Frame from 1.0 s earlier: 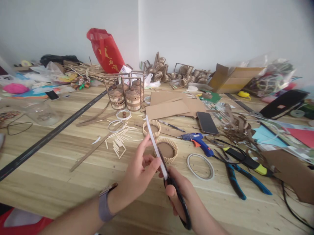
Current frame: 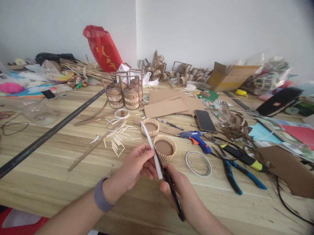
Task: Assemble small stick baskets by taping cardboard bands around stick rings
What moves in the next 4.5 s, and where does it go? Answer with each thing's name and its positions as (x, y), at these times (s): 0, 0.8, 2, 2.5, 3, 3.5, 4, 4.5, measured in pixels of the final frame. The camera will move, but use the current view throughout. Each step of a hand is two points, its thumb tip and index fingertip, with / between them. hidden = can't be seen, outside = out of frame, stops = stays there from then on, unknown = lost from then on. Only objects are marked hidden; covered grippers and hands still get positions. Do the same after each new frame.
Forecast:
left hand: (159, 149)/(156, 156) (160, 152)/(156, 158) (159, 153)/(158, 161) (156, 150)/(153, 159) (158, 151)/(154, 160) (159, 152)/(154, 161) (160, 154)/(155, 163) (162, 158)/(158, 166)
right hand: (158, 183)/(157, 177) (164, 182)/(155, 179) (165, 183)/(158, 179) (166, 184)/(156, 181) (165, 183)/(155, 181) (166, 187)/(153, 178) (166, 185)/(157, 182) (167, 184)/(154, 180)

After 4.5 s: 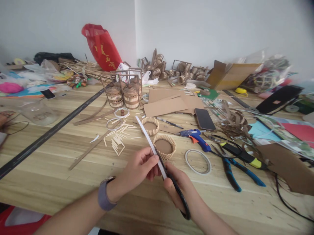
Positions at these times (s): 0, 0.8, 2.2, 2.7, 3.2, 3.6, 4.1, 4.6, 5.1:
tape-backed cardboard strip: (153, 149) (151, 147) (153, 149) (154, 150) (158, 157) (155, 158) (156, 158) (158, 161) (160, 163)
left hand: (162, 156)/(158, 164) (153, 148)/(150, 159) (159, 153)/(155, 164) (159, 153)/(157, 164) (154, 149)/(152, 166) (153, 148)/(150, 158) (154, 149)/(151, 160) (157, 154)/(154, 163) (159, 156)/(156, 165)
right hand: (167, 182)/(154, 178) (162, 181)/(156, 179) (163, 177)/(155, 178) (164, 178)/(154, 178) (167, 177)/(159, 180) (163, 180)/(158, 182) (164, 179)/(160, 184) (166, 180)/(156, 180) (166, 179)/(156, 179)

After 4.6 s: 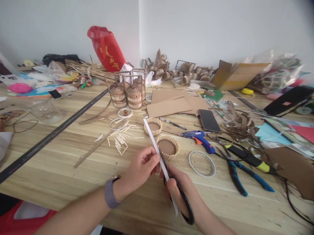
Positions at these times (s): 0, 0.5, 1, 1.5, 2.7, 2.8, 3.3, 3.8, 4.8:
tape-backed cardboard strip: (161, 162) (163, 164) (164, 165) (161, 166) (162, 167) (162, 167) (164, 169) (166, 173) (166, 176)
left hand: (160, 154)/(157, 164) (162, 157)/(159, 166) (162, 156)/(158, 168) (157, 150)/(153, 159) (159, 153)/(156, 161) (159, 154)/(157, 161) (161, 156)/(158, 163) (164, 159)/(161, 166) (159, 154)/(156, 162)
right hand: (170, 181)/(158, 180) (170, 180)/(158, 180) (171, 180)/(161, 182) (167, 182)/(161, 184) (168, 183)/(164, 185) (168, 182)/(162, 184) (168, 181)/(162, 183) (172, 181)/(161, 181) (169, 184)/(160, 183)

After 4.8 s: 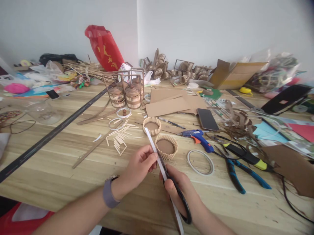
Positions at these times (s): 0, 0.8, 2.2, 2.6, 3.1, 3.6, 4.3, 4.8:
black scissors: (171, 180) (171, 181) (208, 191) (221, 202) (233, 212) (233, 212) (233, 212) (214, 188)
tape-backed cardboard strip: (164, 176) (165, 178) (160, 187) (163, 193) (161, 194) (160, 194) (163, 194) (169, 196)
left hand: (158, 154)/(154, 162) (158, 151)/(154, 162) (160, 157)/(151, 161) (162, 160)/(154, 162) (163, 161)/(156, 164) (165, 163)/(156, 166) (167, 165)/(164, 158) (167, 163)/(164, 160)
right hand: (167, 183)/(159, 182) (167, 181)/(158, 180) (205, 189)/(196, 176) (224, 196)/(206, 181) (188, 168)/(187, 173) outside outside (213, 194)/(208, 178)

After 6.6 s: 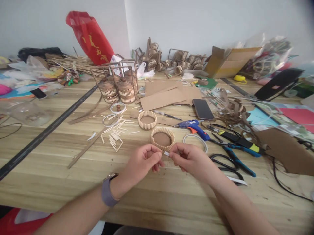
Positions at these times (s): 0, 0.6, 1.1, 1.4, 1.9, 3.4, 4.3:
tape-backed cardboard strip: (168, 154) (164, 158) (163, 157) (164, 157) (163, 160) (208, 184) (168, 149)
left hand: (162, 152)/(161, 155) (161, 158)/(161, 158) (162, 158)/(161, 160) (159, 157)/(159, 157) (162, 160)/(159, 160) (161, 161)/(159, 161) (147, 139)/(150, 140)
right hand: (170, 155)/(174, 161) (164, 158)/(168, 162) (163, 157)/(168, 163) (167, 153)/(166, 154) (166, 158)/(163, 159) (165, 154)/(168, 153) (191, 135)/(196, 137)

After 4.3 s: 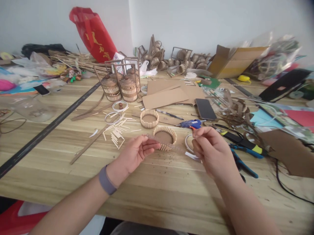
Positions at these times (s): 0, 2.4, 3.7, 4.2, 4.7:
tape-backed cardboard strip: (169, 148) (174, 158) (165, 149) (172, 133) (165, 167)
stick basket with cardboard base: (165, 137) (165, 137) (165, 137) (158, 140) (152, 136)
left hand: (148, 137)/(152, 139) (149, 140)/(151, 140) (140, 131)/(139, 132) (154, 135)/(155, 130) (134, 124)/(146, 124)
right hand: (193, 135)/(199, 136) outside (165, 156)/(168, 160) (169, 131)/(169, 133) (168, 175)/(174, 185)

